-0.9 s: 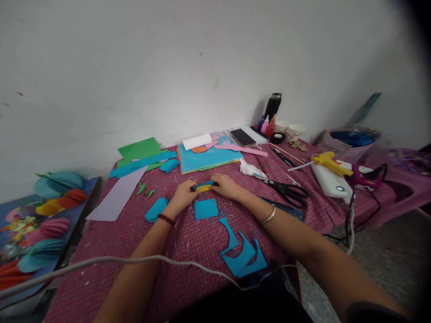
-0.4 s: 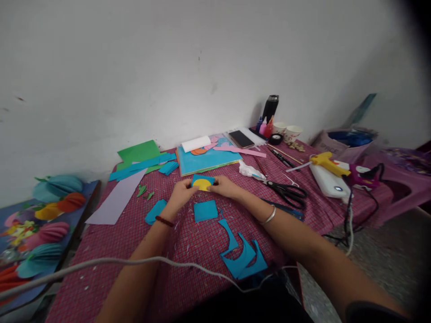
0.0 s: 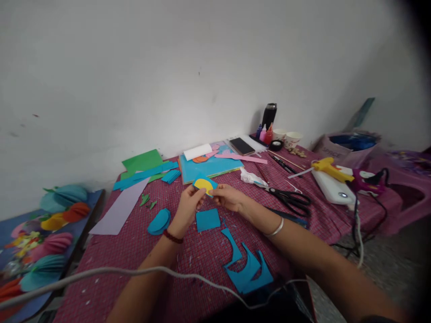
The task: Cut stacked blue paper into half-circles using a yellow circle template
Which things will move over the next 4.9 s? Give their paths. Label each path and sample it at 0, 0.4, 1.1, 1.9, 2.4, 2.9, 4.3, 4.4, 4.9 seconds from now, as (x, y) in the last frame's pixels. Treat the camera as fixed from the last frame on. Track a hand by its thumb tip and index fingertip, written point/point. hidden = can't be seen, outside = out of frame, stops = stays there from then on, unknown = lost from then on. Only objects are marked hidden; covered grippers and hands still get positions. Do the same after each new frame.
right hand: (208, 194)/(213, 194) (207, 194)/(206, 193) (213, 182)/(212, 198) (214, 185)/(210, 200) (210, 193)/(211, 199) (210, 187)/(217, 185) (210, 189)/(217, 186) (209, 190)/(214, 189) (209, 192)/(212, 191)

